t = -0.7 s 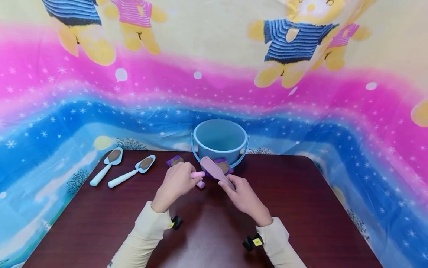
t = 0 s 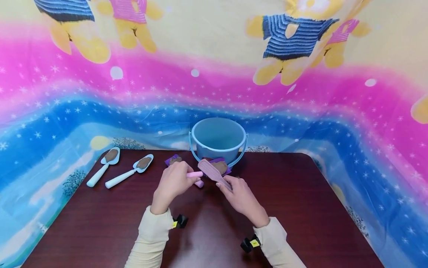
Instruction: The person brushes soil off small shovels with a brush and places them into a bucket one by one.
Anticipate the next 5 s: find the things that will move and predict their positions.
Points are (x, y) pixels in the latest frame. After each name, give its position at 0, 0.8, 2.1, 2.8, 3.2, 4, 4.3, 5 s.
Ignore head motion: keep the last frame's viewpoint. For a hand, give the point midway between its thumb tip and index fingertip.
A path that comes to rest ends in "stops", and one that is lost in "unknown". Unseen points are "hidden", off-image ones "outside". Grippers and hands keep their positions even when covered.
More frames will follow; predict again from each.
purple shovel with pink handle: (209, 172) (206, 174) (204, 174) (197, 172) (199, 173) (202, 175) stops
pink brush: (215, 174) (216, 175) (220, 172) (238, 167) (225, 169) (214, 178) (216, 176) (218, 176)
left hand: (201, 178) (198, 181) (197, 181) (188, 181) (189, 181) (195, 183) stops
right hand: (219, 186) (222, 188) (227, 186) (242, 178) (230, 182) (220, 190) (222, 189) (224, 188)

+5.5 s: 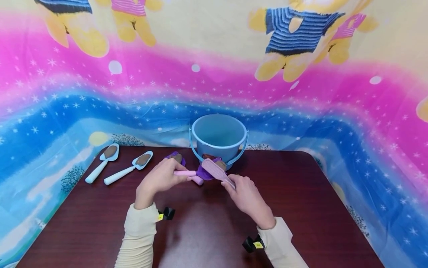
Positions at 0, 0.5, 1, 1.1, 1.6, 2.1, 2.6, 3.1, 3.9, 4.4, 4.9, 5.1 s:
pink brush: (218, 173) (227, 169) (237, 165) (236, 165) (221, 169) (210, 174) (214, 172) (232, 166) (224, 166) (215, 171) stops
right hand: (226, 185) (233, 182) (241, 177) (239, 177) (227, 183) (215, 188) (220, 186) (237, 178) (228, 179) (220, 184) (224, 191) (226, 191)

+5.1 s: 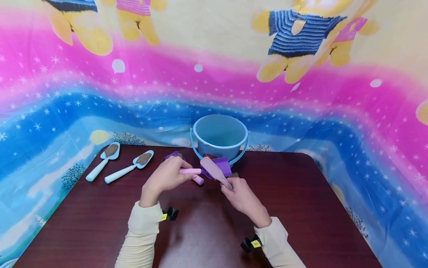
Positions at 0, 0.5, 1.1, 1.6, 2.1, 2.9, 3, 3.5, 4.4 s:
pink brush: (217, 172) (221, 171) (233, 167) (231, 166) (218, 174) (231, 172) (233, 170) (243, 167) (222, 173)
right hand: (227, 190) (232, 190) (244, 186) (242, 186) (231, 194) (244, 189) (246, 188) (254, 183) (235, 191)

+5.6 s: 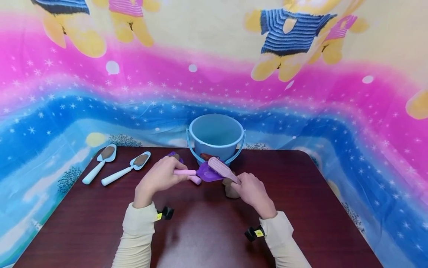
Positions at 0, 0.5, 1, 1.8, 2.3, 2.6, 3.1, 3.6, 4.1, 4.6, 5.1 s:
purple shovel with pink handle: (202, 172) (200, 171) (200, 170) (202, 174) (206, 172) (205, 169) (209, 166) (208, 163) (206, 163) stops
pink brush: (225, 170) (232, 167) (239, 167) (243, 163) (243, 161) (241, 161) (232, 164) (217, 168) (219, 167) (220, 165) (226, 163)
left hand: (194, 178) (192, 176) (191, 176) (187, 183) (195, 180) (196, 177) (200, 175) (201, 173) (198, 173) (199, 173) (196, 170)
right hand: (238, 188) (244, 186) (252, 184) (256, 182) (254, 181) (254, 180) (244, 183) (230, 188) (230, 187) (231, 186) (237, 183)

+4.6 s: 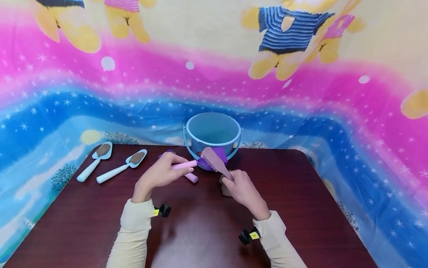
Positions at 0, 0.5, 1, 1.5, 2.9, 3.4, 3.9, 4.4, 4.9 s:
pink brush: (217, 163) (223, 161) (231, 159) (227, 158) (224, 162) (228, 161) (232, 159) (233, 158) (216, 165)
right hand: (227, 184) (233, 182) (241, 178) (238, 179) (234, 182) (238, 182) (242, 180) (242, 178) (226, 186)

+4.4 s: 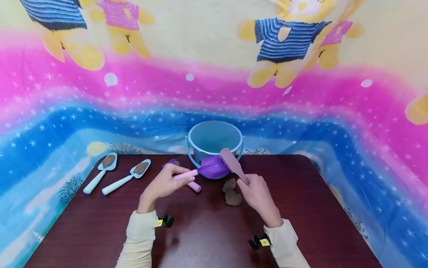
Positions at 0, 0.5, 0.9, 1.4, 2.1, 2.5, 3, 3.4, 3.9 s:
pink brush: (234, 166) (217, 174) (220, 173) (226, 170) (233, 166) (222, 170) (220, 172) (223, 171) (233, 167)
right hand: (244, 186) (228, 195) (231, 193) (238, 190) (243, 186) (234, 191) (231, 193) (234, 191) (243, 187)

